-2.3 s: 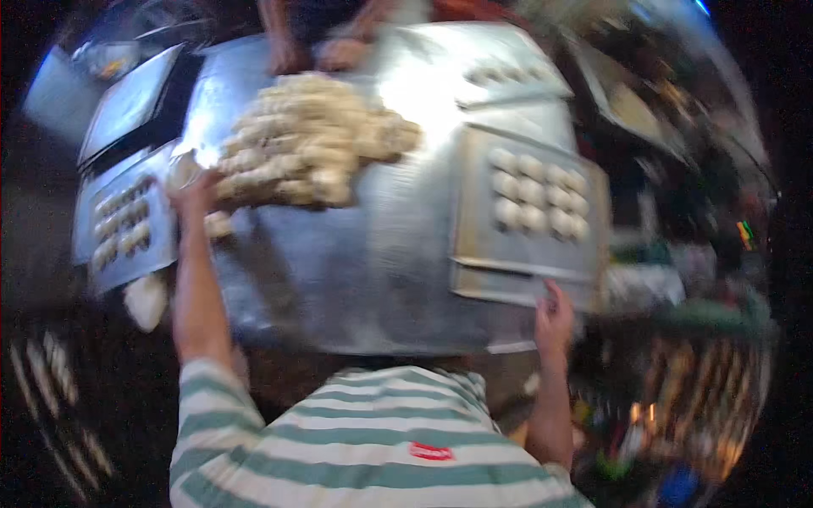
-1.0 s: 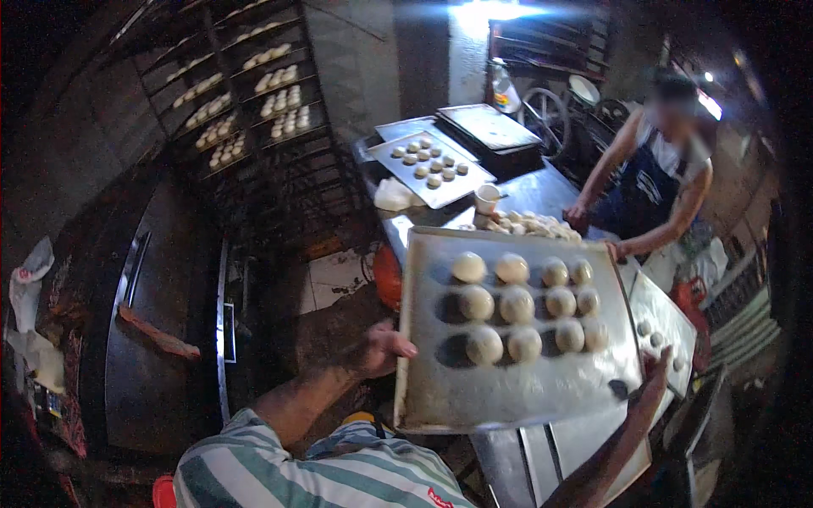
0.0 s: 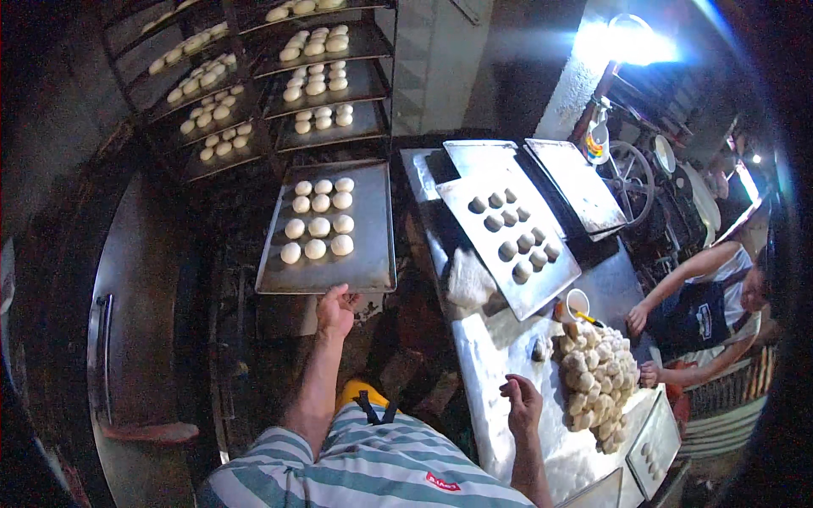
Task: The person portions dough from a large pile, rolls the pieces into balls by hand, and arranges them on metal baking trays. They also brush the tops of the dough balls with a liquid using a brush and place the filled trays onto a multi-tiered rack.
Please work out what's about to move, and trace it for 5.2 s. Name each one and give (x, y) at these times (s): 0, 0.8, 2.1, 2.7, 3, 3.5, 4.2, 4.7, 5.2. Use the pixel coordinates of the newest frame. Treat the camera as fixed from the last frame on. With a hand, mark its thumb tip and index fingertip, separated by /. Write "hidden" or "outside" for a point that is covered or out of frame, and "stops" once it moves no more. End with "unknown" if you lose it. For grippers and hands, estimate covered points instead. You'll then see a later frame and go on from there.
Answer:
metal baking tray of dough balls: (328, 229) (329, 161) stops
metal baking tray of dough balls: (508, 237) (509, 229) (222, 252) (221, 201) (237, 196) (238, 193) (230, 192) (215, 203) (209, 244)
left hand: (343, 286)/(340, 281) (462, 186)/(451, 196) (228, 351)/(236, 338) (255, 216)/(242, 226) (259, 207)/(247, 220) (255, 207)/(244, 220) (237, 209)/(235, 208) (225, 236)/(216, 232) (224, 304)/(214, 298)
right hand: (511, 383)/(507, 380) (529, 335)/(529, 335) (295, 200)/(292, 203) (375, 310)/(373, 301) (410, 372)/(412, 361) (356, 288)/(354, 283) (283, 192)/(280, 193) (272, 220)/(273, 210) (281, 287)/(281, 275)

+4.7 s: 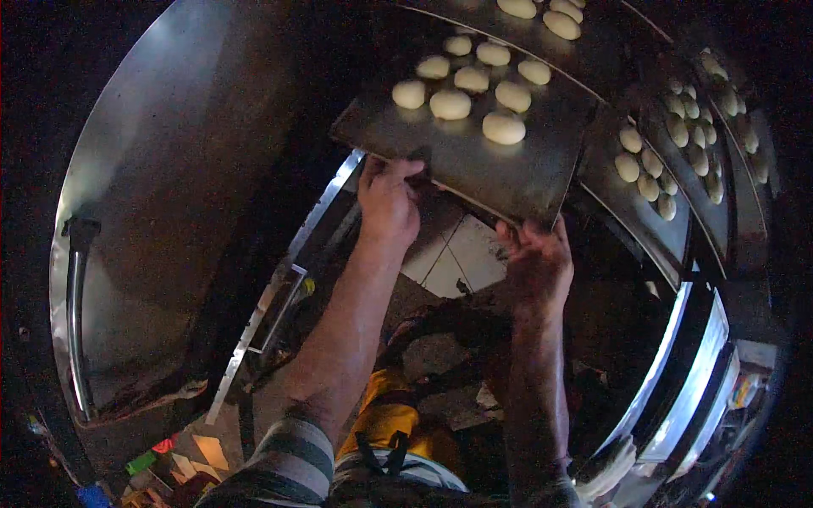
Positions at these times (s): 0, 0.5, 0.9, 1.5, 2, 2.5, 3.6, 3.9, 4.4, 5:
metal baking tray of dough balls: (467, 114) (404, 279) (402, 244) (480, 113) (501, 81) (524, 80) stops
left hand: (419, 162)/(404, 136) (345, 320)/(331, 274) (339, 329)/(323, 287) (419, 162)/(401, 134) (461, 99)/(446, 89) (521, 186)/(515, 189) outside outside outside outside
right hand: (534, 227)/(539, 197) (470, 387)/(482, 350) (453, 383)/(466, 352) (523, 219)/(520, 203) (548, 148)/(528, 154) (480, 363)/(470, 358) outside outside outside outside

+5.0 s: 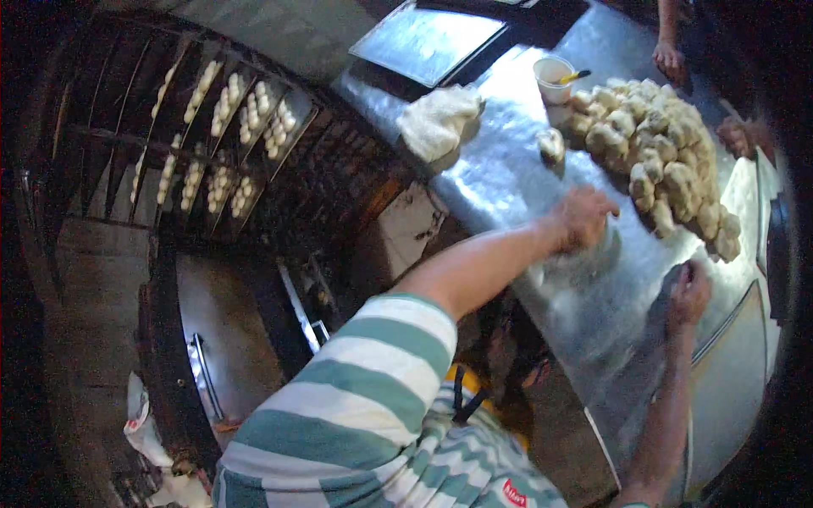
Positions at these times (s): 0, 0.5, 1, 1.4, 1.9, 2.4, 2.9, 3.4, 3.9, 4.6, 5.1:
dough ball: hidden hidden hidden hidden hidden hidden hidden (596, 199) (580, 217) (584, 242) (579, 228)
dough ball: (671, 324) (683, 322) (686, 310) (688, 299) (691, 285) (701, 271) (703, 268) (699, 281) (696, 284) (690, 302) (691, 298)
left hand: (598, 231)/(613, 223) (590, 229)/(606, 220) (572, 229)/(595, 222) (579, 234)/(599, 229) (598, 218)/(619, 217) (602, 205)/(622, 201) (602, 197)/(620, 190) (596, 206)/(612, 194) (587, 214)/(583, 201) (613, 207)/(603, 166) (564, 222)/(569, 199)
right hand: (682, 283)/(684, 275) (693, 307)/(694, 298) (674, 292)/(677, 282) (676, 292)/(679, 284) (689, 276)/(691, 265) (696, 263)/(698, 250) (697, 259)/(700, 246) (692, 275)/(695, 265) (691, 277)/(703, 271) (708, 256)/(710, 267) (704, 291)/(712, 289)

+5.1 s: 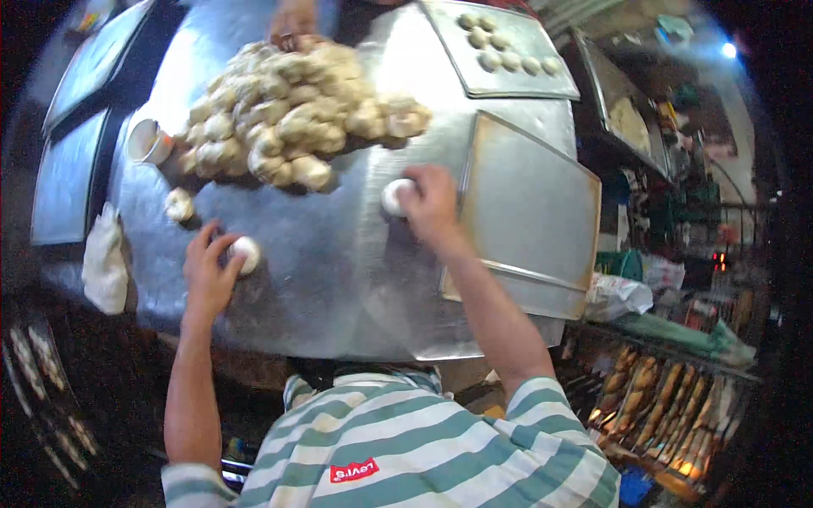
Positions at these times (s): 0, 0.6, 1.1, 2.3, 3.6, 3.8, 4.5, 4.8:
dough ball: (245, 255) (511, 156) stops
dough ball: (399, 197) (524, 164) (535, 161) stops
dough ball: hidden hidden (451, 131) hidden hidden hidden (371, 180) (368, 196)
left hand: (235, 256)/(225, 233) (503, 155)/(492, 145) (389, 85)/(374, 66) (227, 224)/(237, 203) (243, 222)/(257, 205) (231, 242)/(239, 219) (258, 214)/(269, 190) (263, 219)/(272, 196)
right hand: (409, 179)/(419, 166) (524, 164)/(527, 153) (440, 129)/(443, 121) (360, 209)/(352, 199) (356, 207)/(351, 195) (356, 237)/(352, 226) (371, 185)/(364, 171) (373, 191)/(367, 180)

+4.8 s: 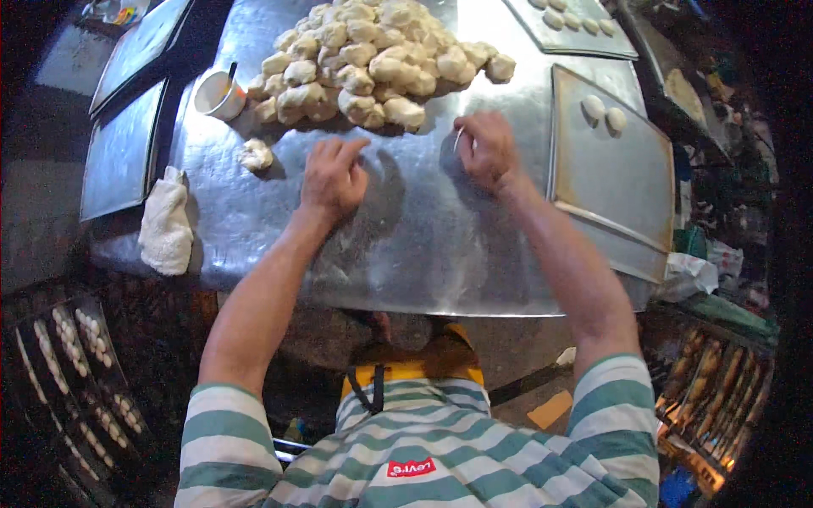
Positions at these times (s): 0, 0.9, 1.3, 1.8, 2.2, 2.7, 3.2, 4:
dough ball: hidden (335, 191) (335, 192) (339, 193) (598, 134) stops
dough ball: (462, 140) (489, 165) (493, 156) (487, 182) (604, 147) (610, 146) (617, 145) (617, 145)
dough ball: hidden hidden hidden hidden hidden (468, 50) (313, 222) hidden
left hand: (349, 167)/(360, 142) (328, 140)/(285, 117) (333, 140)/(285, 119) (338, 196)/(327, 184) (584, 133)/(571, 123) (507, 73)/(499, 60) (310, 227)/(308, 206) (320, 226)/(327, 203)
right hand: (464, 138)/(458, 128) (481, 119)/(484, 122) (492, 69)/(499, 69) (503, 177)/(506, 159) (603, 146)/(606, 136) (595, 104)/(605, 91) (492, 115)/(494, 101) (450, 203)/(443, 193)

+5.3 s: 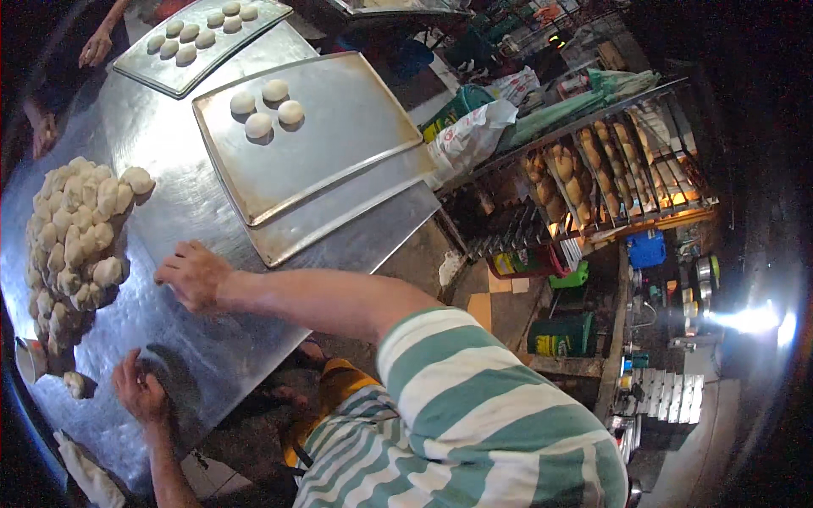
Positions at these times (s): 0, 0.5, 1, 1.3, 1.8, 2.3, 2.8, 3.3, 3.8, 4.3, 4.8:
dough ball: hidden hidden hidden hidden hidden (124, 383) (132, 381) (130, 379) (226, 196) (274, 144) (275, 145)
dough ball: hidden hidden hidden hidden hidden (171, 245) (182, 238) (174, 241) (276, 154) (300, 130) (297, 129)
left hand: (129, 369)/(120, 347) (123, 354)/(117, 331) (117, 348)/(113, 325) (119, 363)/(112, 344) (115, 335)/(105, 318) (106, 353)/(105, 358) (106, 337)/(80, 332) (105, 338)/(83, 333) (220, 217)/(206, 209) (256, 150)/(241, 148) (81, 215)/(81, 213)
right hand: (169, 283)/(158, 278) (158, 275)/(150, 269) (155, 261)/(143, 254) (159, 273)/(150, 266) (153, 246)/(142, 241) (177, 249)/(169, 237) (153, 203)/(162, 196) (146, 198)/(156, 187) (280, 167)/(274, 153) (305, 139)/(302, 125) (143, 190)/(130, 173)

